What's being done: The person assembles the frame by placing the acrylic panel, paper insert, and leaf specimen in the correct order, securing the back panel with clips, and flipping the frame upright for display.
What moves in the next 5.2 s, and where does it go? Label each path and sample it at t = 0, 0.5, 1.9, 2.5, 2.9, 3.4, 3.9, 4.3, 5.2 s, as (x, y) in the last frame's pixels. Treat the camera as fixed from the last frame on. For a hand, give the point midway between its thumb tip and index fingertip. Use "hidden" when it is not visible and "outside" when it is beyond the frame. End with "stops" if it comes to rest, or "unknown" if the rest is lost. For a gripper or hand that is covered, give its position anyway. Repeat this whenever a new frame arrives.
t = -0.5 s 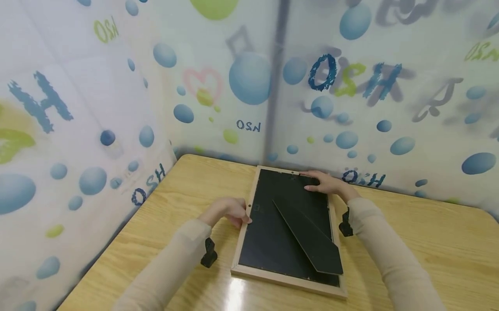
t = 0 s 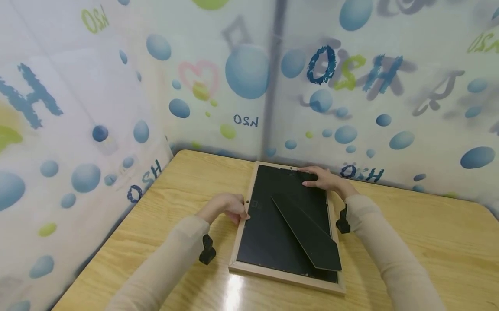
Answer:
wooden picture frame with black back and stand: (288, 220) (289, 221) (290, 220) (290, 220) (295, 210) (299, 197) (301, 173) (305, 165) (299, 164)
left hand: (243, 218) (243, 218) (243, 213) (243, 210) (248, 204) (247, 193) (247, 176) (250, 170) (245, 173)
right hand: (297, 176) (297, 178) (332, 199) (326, 208) (333, 201) (340, 188) (351, 171) (353, 162) (331, 182)

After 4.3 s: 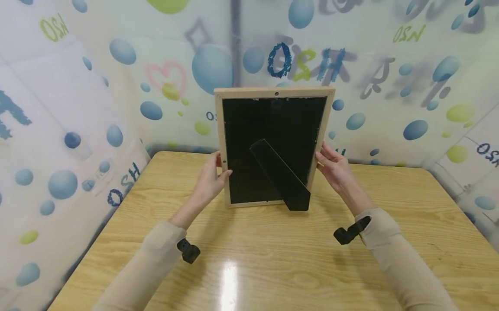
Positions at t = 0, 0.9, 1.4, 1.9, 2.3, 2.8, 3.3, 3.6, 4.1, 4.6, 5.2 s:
wooden picture frame with black back and stand: (272, 152) (266, 152) (269, 154) (278, 160) (283, 163) (285, 164) (285, 164) (285, 164) (289, 164) (284, 153) (280, 153)
left hand: (223, 162) (219, 164) (221, 169) (226, 176) (227, 180) (227, 181) (227, 181) (230, 182) (235, 184) stops
right hand: (312, 145) (297, 165) (290, 188) (296, 201) (298, 206) (295, 204) (296, 195) (295, 182) (278, 202) (278, 191) (310, 144)

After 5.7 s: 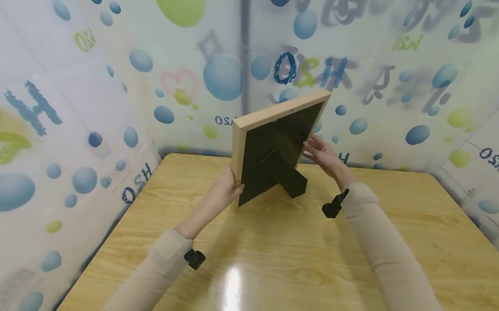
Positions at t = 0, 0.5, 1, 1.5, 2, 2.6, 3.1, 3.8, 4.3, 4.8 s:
wooden picture frame with black back and stand: (276, 149) (278, 154) (276, 154) (281, 160) (283, 161) (284, 160) (284, 160) (286, 157) (291, 148) (300, 146)
left hand: (236, 177) (237, 177) (234, 175) (234, 175) (235, 178) (231, 183) (230, 185) (246, 192) (267, 200) (294, 198)
right hand: (304, 138) (298, 167) (305, 203) (299, 210) (305, 158) (307, 155) unknown

